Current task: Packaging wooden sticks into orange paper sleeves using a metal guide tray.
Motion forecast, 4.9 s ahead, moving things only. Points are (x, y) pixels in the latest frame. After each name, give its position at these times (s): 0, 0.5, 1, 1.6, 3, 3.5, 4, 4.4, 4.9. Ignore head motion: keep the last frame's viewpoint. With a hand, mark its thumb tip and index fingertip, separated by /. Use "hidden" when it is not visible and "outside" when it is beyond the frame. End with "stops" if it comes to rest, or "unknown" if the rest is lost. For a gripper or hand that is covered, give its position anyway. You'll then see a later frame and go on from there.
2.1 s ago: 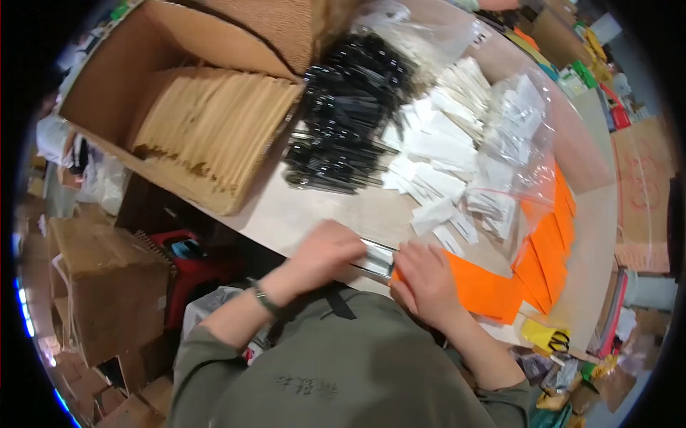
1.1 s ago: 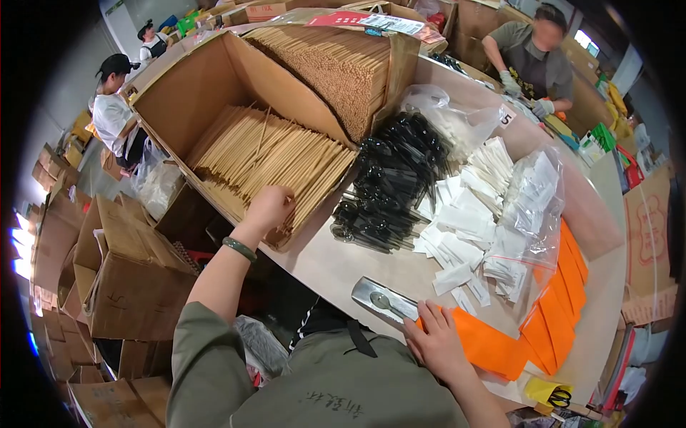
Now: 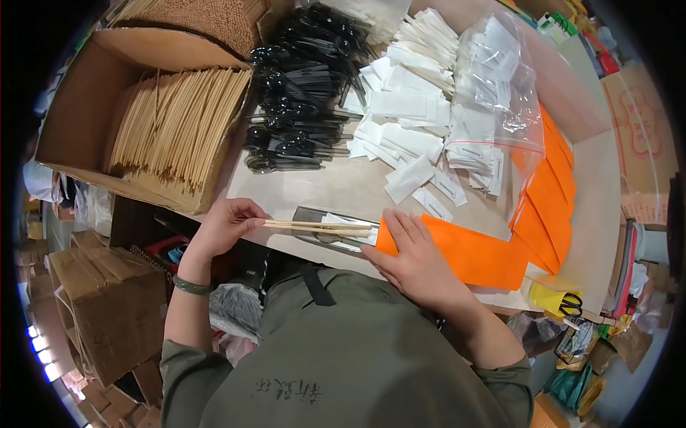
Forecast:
metal guide tray: (343, 230) (343, 230) (395, 241) (439, 251) (343, 232) stops
orange paper sleeve: (456, 251) (456, 251) (459, 254) (497, 260) (554, 214) stops
pair of wooden sticks: (317, 227) (358, 232) hidden hidden hidden hidden hidden hidden hidden
smoky plastic spoon: hidden hidden hidden hidden hidden (304, 169) (311, 198) (345, 232) (337, 234)
white paper packets: hidden hidden hidden hidden (397, 192) (394, 188) (331, 237) (348, 226) (348, 226)
left hand: (264, 224)/(263, 222) (361, 245)/(353, 223) (351, 248)/(352, 211) (393, 285)/(405, 260) (274, 202)/(274, 188) (298, 177)/(297, 167) (301, 203)/(305, 198) (343, 234)/(336, 218) (195, 147)/(192, 152)
right hand: (381, 262)/(369, 245) (371, 257)/(374, 236) (375, 258)/(365, 241) (409, 255)/(429, 226) (457, 195)/(464, 191) (408, 193)/(414, 192) (350, 237)/(345, 221) (382, 261)/(365, 239) (371, 258)/(358, 239)

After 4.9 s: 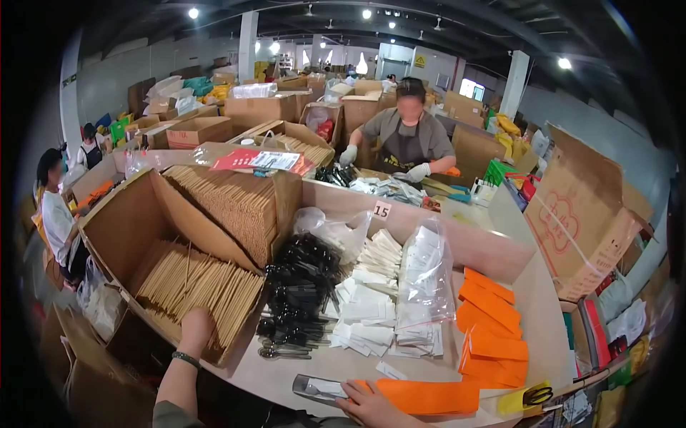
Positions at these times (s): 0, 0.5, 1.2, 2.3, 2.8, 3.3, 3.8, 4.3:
metal guide tray: (325, 391) (325, 391) (325, 391) (325, 391) (318, 380) (348, 368) (368, 367) (333, 396)
orange paper sleeve: (418, 397) (418, 397) (418, 397) (398, 399) (409, 397) (493, 357) stops
pair of wooden sticks: hidden hidden (254, 347) (321, 389) hidden hidden hidden hidden
left hand: (209, 317)/(206, 320) (211, 316)/(207, 315) (273, 375)/(274, 370) (313, 389)/(307, 377) (347, 404)/(345, 389) (313, 400)/(307, 386) (331, 403)/(328, 391) (296, 407)/(313, 383)
right hand: (349, 413)/(337, 399) (348, 410)/(341, 399) (353, 408)/(341, 398) (347, 412)/(341, 384) (348, 414)/(344, 388) (440, 370)/(450, 368) (377, 402)/(390, 392) (358, 400)/(362, 402)

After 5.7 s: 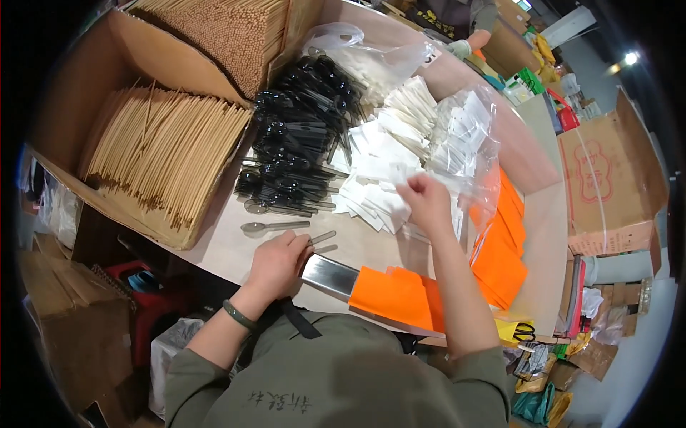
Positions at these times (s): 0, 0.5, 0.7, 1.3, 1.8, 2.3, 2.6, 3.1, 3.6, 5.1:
metal guide tray: (332, 277) (332, 277) (332, 277) (332, 277) (332, 277) (332, 277) (332, 277) (332, 277) (332, 277) (347, 258)
orange paper sleeve: (402, 299) (402, 299) (402, 299) (402, 299) (402, 299) (402, 299) (402, 299) (402, 299) (436, 303) (500, 272)
pair of wooden sticks: hidden hidden hidden hidden hidden hidden hidden (291, 212) (326, 273) hidden
smoky plastic spoon: (316, 240) (306, 229) (308, 235) (302, 240) (321, 273) (321, 273) (321, 273) (321, 273) hidden hidden
white paper packets: (402, 177) (332, 267) (328, 267) (326, 276) (330, 269) (330, 269) (330, 269) (330, 269) hidden hidden
left hand: (310, 249)/(307, 243) (317, 248)/(301, 231) (309, 255)/(299, 238) (289, 243)/(289, 246) (212, 181)/(208, 174) (182, 170)/(177, 174) (183, 184)/(177, 180) (249, 251)/(258, 243) (310, 273)/(304, 264) (305, 287)/(300, 259)
right hand: (396, 197)/(402, 197) (353, 276)/(356, 274) (350, 273)/(354, 270) (345, 289)/(353, 267) (352, 309)/(346, 293) (354, 304)/(347, 287) (343, 309)/(338, 295) (356, 298)/(348, 283) (343, 306)/(338, 287) (383, 289)/(395, 294)

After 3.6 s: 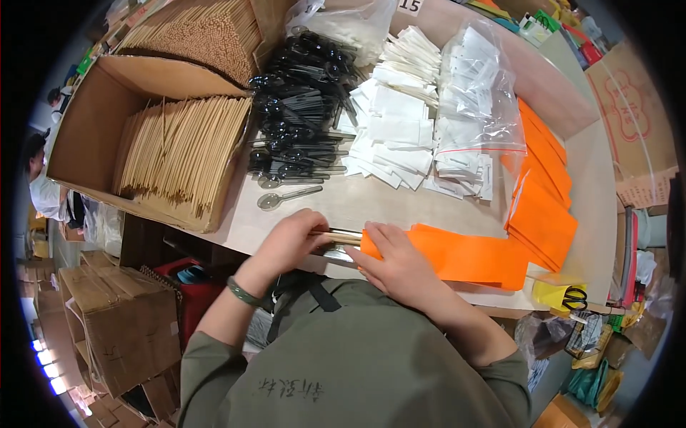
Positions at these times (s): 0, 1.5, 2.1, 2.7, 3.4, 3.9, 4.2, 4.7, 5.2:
metal guide tray: (343, 244) (364, 220) (344, 241) stops
orange paper sleeve: (442, 255) (543, 224) stops
orange paper sleeve: hidden (468, 250) (443, 251) stops
smoky plastic spoon: (286, 197) (286, 197) (301, 191) (314, 191) (320, 215) (320, 211) (321, 212) (321, 213) (348, 242)
white paper packets: hidden hidden hidden (415, 138) (338, 236) (338, 233) (340, 238) (339, 241) (356, 232)
left hand: (329, 240)/(322, 231) (327, 254)/(318, 227) (297, 214)/(295, 196) (305, 197)/(304, 194) (317, 225)/(315, 222) (314, 220)/(314, 219) (315, 221)/(315, 219) (316, 222)/(315, 221) (339, 238)/(336, 232)
right hand: (364, 271)/(354, 250) (405, 249)/(422, 254) (460, 169)/(465, 164) (406, 140)/(409, 138) (358, 234)/(365, 233) (357, 238)/(359, 234) (361, 249)/(363, 244) (365, 247)/(363, 244) (399, 251)/(407, 217)

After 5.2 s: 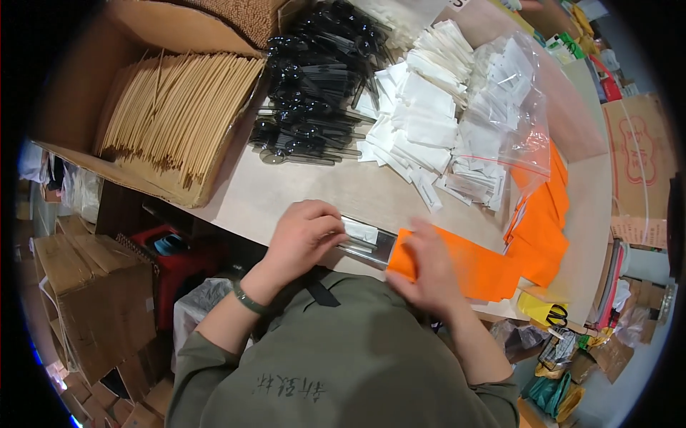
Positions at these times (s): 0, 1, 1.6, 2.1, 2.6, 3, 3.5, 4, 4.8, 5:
metal guide tray: (367, 243) (367, 243) (367, 243) (345, 253) (454, 322) (371, 241) (346, 236) stops
orange paper sleeve: (456, 263) (456, 263) (446, 268) (458, 278) (543, 238) stops
orange paper sleeve: hidden hidden hidden hidden (488, 276) (484, 270) (457, 268) stops
pair of wooden sticks: hidden (202, 126) (343, 217) hidden hidden hidden hidden hidden hidden hidden
white paper packets: hidden hidden hidden hidden hidden hidden hidden hidden (385, 199) (340, 228)
left hand: (342, 236)/(340, 230) (196, 165)/(201, 154) (322, 222)/(312, 199) (332, 257)/(347, 231) (394, 321)/(413, 304) (323, 262)/(330, 230) (293, 211)/(293, 185) (315, 165)/(324, 155) (319, 152)/(315, 146) (321, 141)/(318, 132)
right hand: (404, 257)/(418, 224) (379, 266)/(369, 247) (377, 270)/(387, 249) (376, 278)/(371, 260) (413, 283)/(418, 260) (414, 249)/(423, 256) (421, 206)/(427, 199) (427, 156)/(431, 158) (383, 202)/(384, 200) (356, 238)/(358, 233)

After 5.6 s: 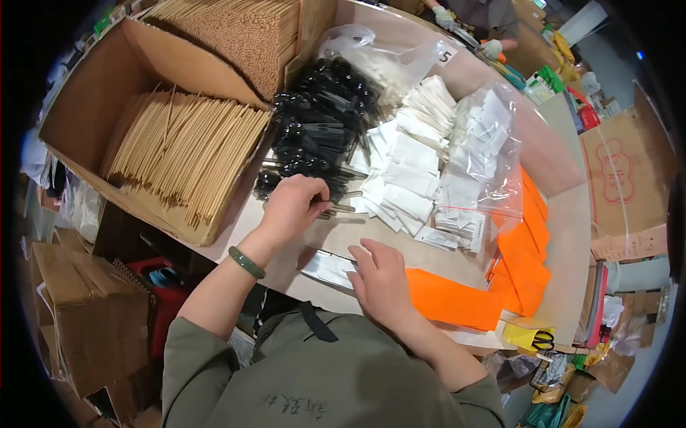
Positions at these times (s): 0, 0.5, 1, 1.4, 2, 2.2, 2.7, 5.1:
metal guide tray: (330, 270) (330, 270) (330, 270) (330, 270) (330, 270) (330, 270) (330, 270) (443, 308)
pair of wooden sticks: hidden hidden hidden hidden hidden (184, 109) (329, 254) hidden
smoky plastic spoon: (332, 207) (351, 279) (343, 272) (343, 272) (343, 272) (343, 272) (343, 272) hidden
white paper packets: (336, 267) (362, 273) (362, 273) (362, 273) (362, 273) (362, 273) (362, 273) hidden
left hand: (327, 205)/(321, 199) (338, 280)/(345, 276) (198, 178)/(194, 173) (199, 169)/(194, 167) (198, 169)/(195, 165) (175, 160)/(173, 154) (278, 258)/(285, 255) (385, 330)/(413, 295)
right hand: (356, 273)/(357, 252) (368, 299)/(369, 276) (363, 295)/(352, 276) (364, 295)/(357, 277) (364, 300)/(354, 284) (369, 300)/(359, 282) (375, 302)/(364, 286) (435, 310)/(439, 278)

